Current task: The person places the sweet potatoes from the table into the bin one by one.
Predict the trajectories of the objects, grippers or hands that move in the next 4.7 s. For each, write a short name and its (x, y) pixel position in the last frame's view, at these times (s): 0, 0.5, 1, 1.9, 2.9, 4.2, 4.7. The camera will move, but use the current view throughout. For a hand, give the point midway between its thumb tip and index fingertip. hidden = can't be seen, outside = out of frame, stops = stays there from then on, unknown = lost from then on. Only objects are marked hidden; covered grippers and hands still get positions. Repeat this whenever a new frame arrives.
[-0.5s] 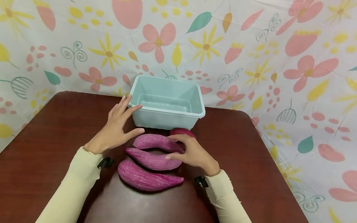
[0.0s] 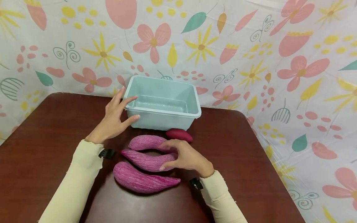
tapered striped purple eggplant: (150, 162) (150, 162) (147, 161) (146, 160) (146, 153) (155, 143) (156, 140)
right hand: (166, 159) (161, 163) (159, 164) (158, 163) (159, 156) (169, 147) (170, 145)

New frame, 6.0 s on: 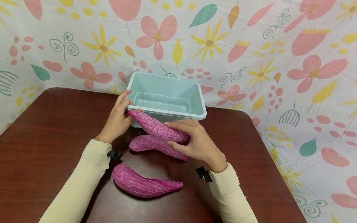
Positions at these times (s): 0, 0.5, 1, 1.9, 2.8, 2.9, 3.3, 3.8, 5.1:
tapered striped purple eggplant: (158, 129) (156, 126) (156, 117) (160, 102) (154, 99) (153, 99) (163, 102) stops
right hand: (173, 135) (170, 131) (170, 121) (172, 106) (164, 102) (164, 101) (161, 100) (163, 103) (166, 132)

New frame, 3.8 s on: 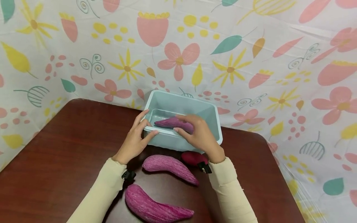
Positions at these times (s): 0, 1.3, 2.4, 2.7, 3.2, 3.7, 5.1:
curved light purple eggplant: (171, 165) (171, 165) (171, 164) (171, 164) (170, 164) (171, 163) (170, 158)
right hand: (180, 124) (182, 155) (172, 162) (172, 163) (171, 161) (172, 161) (173, 156)

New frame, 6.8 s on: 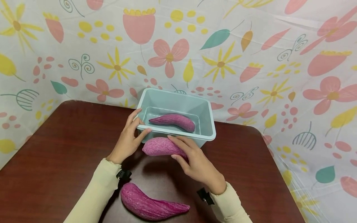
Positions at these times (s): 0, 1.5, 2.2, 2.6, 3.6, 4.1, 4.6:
curved light purple eggplant: (171, 147) (171, 131) (171, 125) (170, 121) (169, 114) (165, 112) (168, 114)
right hand: (176, 146) (176, 130) (177, 124) (175, 121) (173, 113) stops

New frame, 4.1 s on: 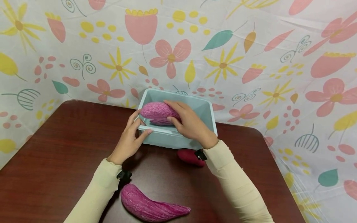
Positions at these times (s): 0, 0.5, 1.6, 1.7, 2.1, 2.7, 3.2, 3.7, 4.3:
curved light purple eggplant: (167, 113) (169, 115) (171, 129) stops
right hand: (171, 111) (174, 112) (178, 120) (179, 122) (177, 135) (168, 157) (164, 169) (157, 183) (151, 194)

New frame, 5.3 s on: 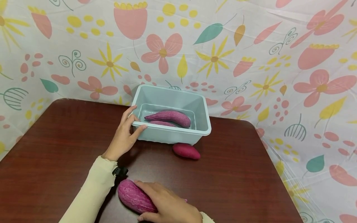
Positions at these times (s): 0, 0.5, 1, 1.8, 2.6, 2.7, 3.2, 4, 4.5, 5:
large magenta striped eggplant: (147, 202) (148, 200) (152, 195) (159, 183) (169, 158) (170, 155) (171, 144) (170, 130) (172, 120) (167, 112)
right hand: (141, 199) (142, 198) (147, 192) (153, 179) (164, 155) (165, 153) (167, 142) (166, 128) (166, 117) (161, 108)

